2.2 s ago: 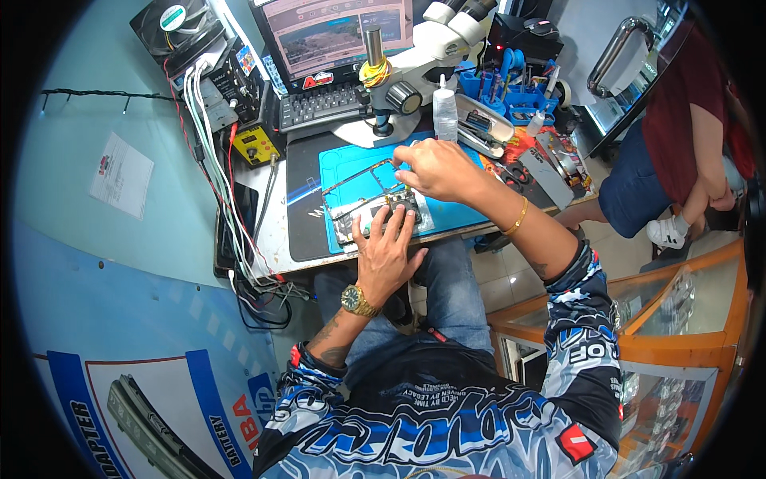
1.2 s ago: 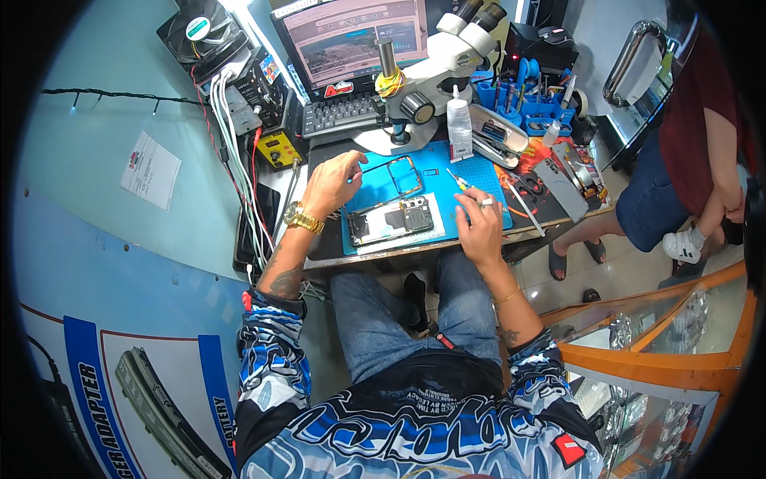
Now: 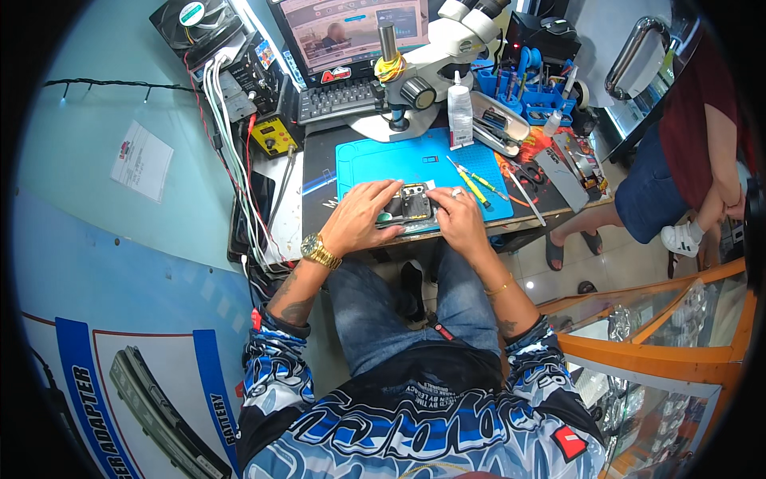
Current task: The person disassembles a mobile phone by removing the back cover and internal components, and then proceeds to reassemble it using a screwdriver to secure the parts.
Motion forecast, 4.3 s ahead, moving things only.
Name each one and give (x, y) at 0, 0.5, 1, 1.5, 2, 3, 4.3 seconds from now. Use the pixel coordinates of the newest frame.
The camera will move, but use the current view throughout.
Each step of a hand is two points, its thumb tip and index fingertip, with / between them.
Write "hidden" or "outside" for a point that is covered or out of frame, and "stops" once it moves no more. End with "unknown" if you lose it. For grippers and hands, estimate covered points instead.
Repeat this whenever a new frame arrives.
smartphone with exposed back: (393, 206) (396, 209) (403, 226) (384, 241) (429, 317) (416, 349) (417, 357)
black plastic phone midframe: (395, 204) (399, 207) (405, 224) hidden hidden hidden hidden
left hand: (398, 227)/(401, 183) (393, 233)/(403, 190) (403, 250)/(404, 202) (382, 271)/(398, 235) (409, 319)/(415, 289) (409, 349)/(412, 337) (412, 361)/(411, 352)
right hand: (441, 209)/(429, 194) (432, 246)/(424, 237) (413, 259)/(405, 241) (387, 294)/(394, 251) (438, 347)/(435, 318) (433, 359)/(423, 341) (439, 357)/(432, 348)

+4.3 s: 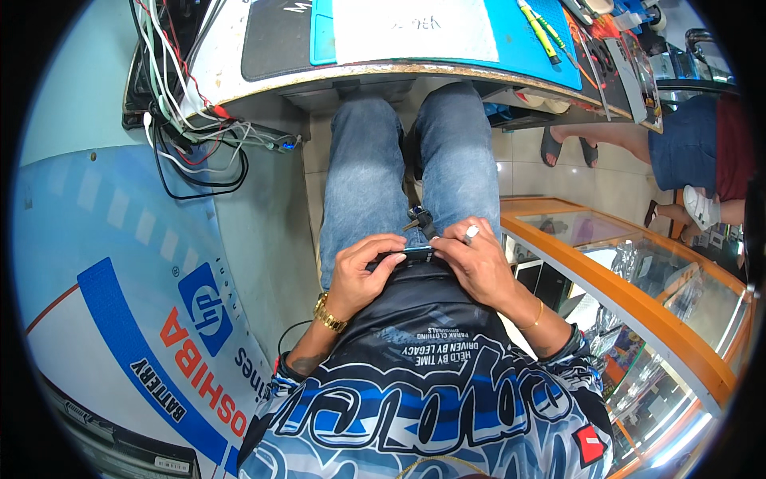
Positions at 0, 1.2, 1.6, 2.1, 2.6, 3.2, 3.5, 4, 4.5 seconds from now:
smartphone with exposed back: (409, 254) (454, 250) (459, 242) (459, 246) (459, 249) (453, 248) (434, 247) (417, 239) (409, 245)
left hand: (402, 258)/(402, 246) (441, 255)/(443, 245) (451, 249)/(450, 239) (451, 251)/(453, 238) (449, 257)/(451, 243) (438, 256)/(444, 236) (429, 252)/(431, 230) (404, 252)/(401, 235) (413, 253)/(415, 234)
right hand: (442, 258)/(434, 245) (477, 256)/(475, 245) (477, 248)/(475, 238) (474, 250)/(471, 240) (470, 255)/(468, 244) (465, 254)/(467, 242) (459, 258)/(459, 239) (446, 248)/(449, 228) (430, 253)/(427, 237)

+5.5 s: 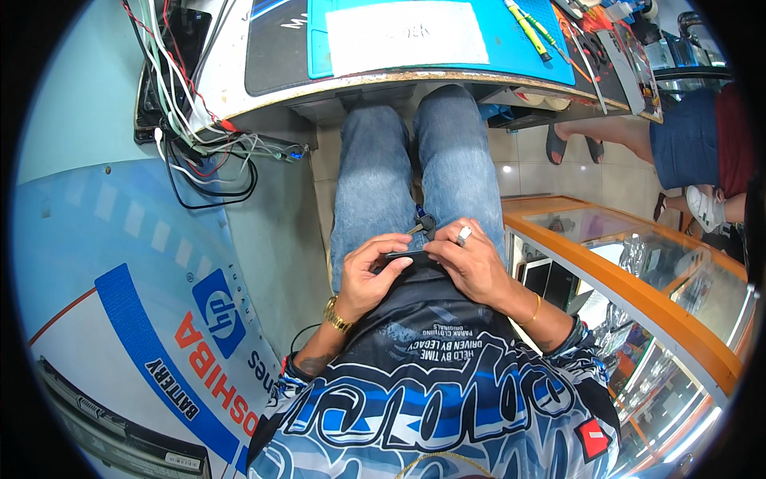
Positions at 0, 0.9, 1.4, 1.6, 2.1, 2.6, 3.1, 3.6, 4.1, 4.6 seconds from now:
smartphone with exposed back: (407, 255) (440, 257) (455, 255) (454, 257) (449, 250) (444, 230) (438, 240) (441, 222) (443, 227) (415, 167)
left hand: (403, 260)/(405, 249) (423, 263)/(423, 251) (437, 260)/(438, 249) (439, 262)/(444, 249) (428, 253)/(430, 236) (431, 221)/(444, 210) (419, 231)/(436, 218) (415, 232)/(428, 210) (418, 235)/(421, 209) (411, 203)/(409, 169)
right hand: (438, 259)/(431, 249) (469, 260)/(466, 249) (480, 259)/(481, 248) (480, 262)/(480, 251) (475, 244)/(477, 231) (479, 186)/(476, 182) (498, 188)/(480, 196) (479, 228)/(480, 209) (463, 240)/(467, 208) (452, 202)/(442, 203)

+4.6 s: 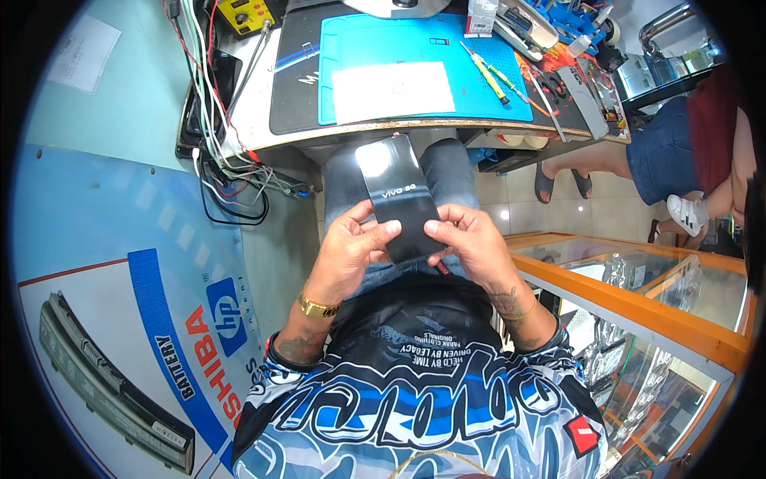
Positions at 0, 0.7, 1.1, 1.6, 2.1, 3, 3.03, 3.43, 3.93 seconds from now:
smartphone with exposed back: (400, 198) (395, 155) (376, 134) (368, 91) (398, 96) stops
yellow precision screwdriver: (488, 77) (488, 77) (488, 77) (488, 77) (483, 80) (485, 74) (484, 73) (484, 51) (431, 86)
left hand: (393, 222)/(394, 198) (401, 210)/(400, 170) (374, 147)/(373, 123) (374, 112)/(384, 100) (381, 89)/(385, 81) (462, 65)/(465, 61) (460, 63)/(464, 60) (452, 43)/(454, 37) (379, 100)/(383, 98)
right hand: (427, 222)/(420, 224) (428, 204)/(414, 189) (424, 177)/(417, 148) (396, 148)/(401, 120) (481, 90)/(492, 83) (492, 75)/(490, 74) (491, 75)/(489, 74) (498, 63)/(496, 53) (439, 76)/(438, 67)

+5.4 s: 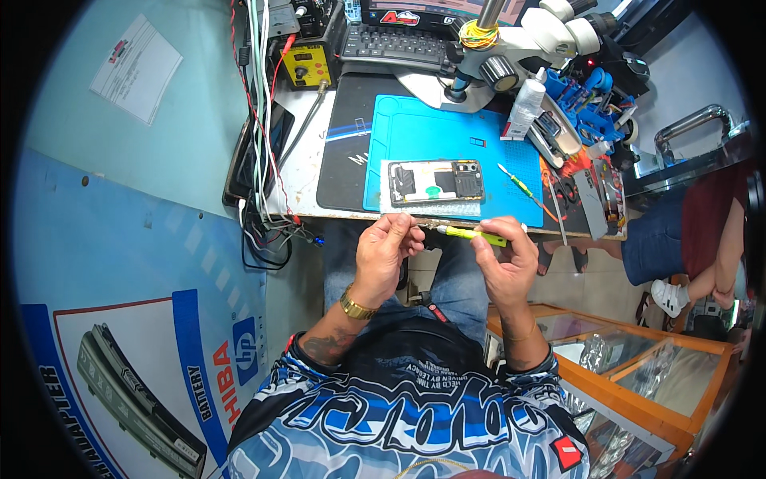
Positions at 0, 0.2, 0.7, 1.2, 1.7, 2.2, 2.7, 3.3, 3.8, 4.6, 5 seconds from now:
yellow precision screwdriver: (468, 234) (467, 234) (470, 236) (494, 155) (487, 156) (487, 157) (484, 157) (475, 160) (473, 160) (472, 151) (473, 158)
left hand: (401, 216)/(412, 223) (403, 217)/(413, 224) (405, 215)/(419, 218) (443, 203)/(436, 153) (439, 210)/(433, 154) (438, 212)/(441, 164) (446, 213)/(449, 166) (412, 213)/(408, 161) (392, 212)/(391, 161) stops
right hand: (474, 239)/(481, 225) (473, 241)/(481, 226) (474, 242)/(483, 228) (501, 154)/(499, 136) (490, 154)/(487, 138) (487, 156)/(485, 139) (485, 159)/(479, 138) (478, 154)/(477, 137) (474, 154)/(472, 139) (467, 146)/(465, 132) (465, 143)/(472, 136)

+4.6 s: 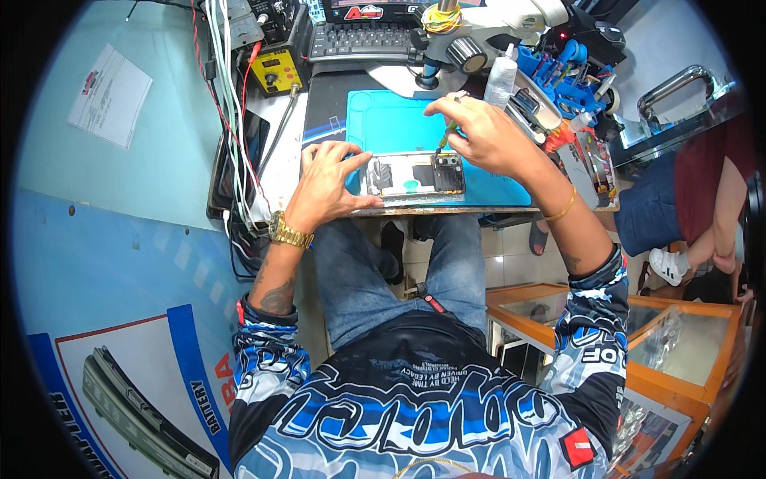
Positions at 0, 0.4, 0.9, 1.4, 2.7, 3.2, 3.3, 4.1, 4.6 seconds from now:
yellow precision screwdriver: (446, 135) (447, 142) (462, 142) (477, 177) (461, 193) stops
left hand: (379, 206)/(368, 156) (379, 205)/(368, 156) (403, 185)/(397, 151) (427, 195)/(431, 188) (417, 203)/(420, 197) (393, 181)/(406, 188) (390, 181)/(405, 187) (394, 184)/(404, 185) (403, 194)/(406, 190)
right hand: (442, 132)/(439, 117) (439, 128)/(446, 121) (460, 142)/(457, 119) (483, 175)/(479, 153) (471, 192)/(465, 172) (467, 192)/(468, 174) (470, 193)/(472, 175) (467, 201)/(470, 182) (474, 191)/(476, 174)

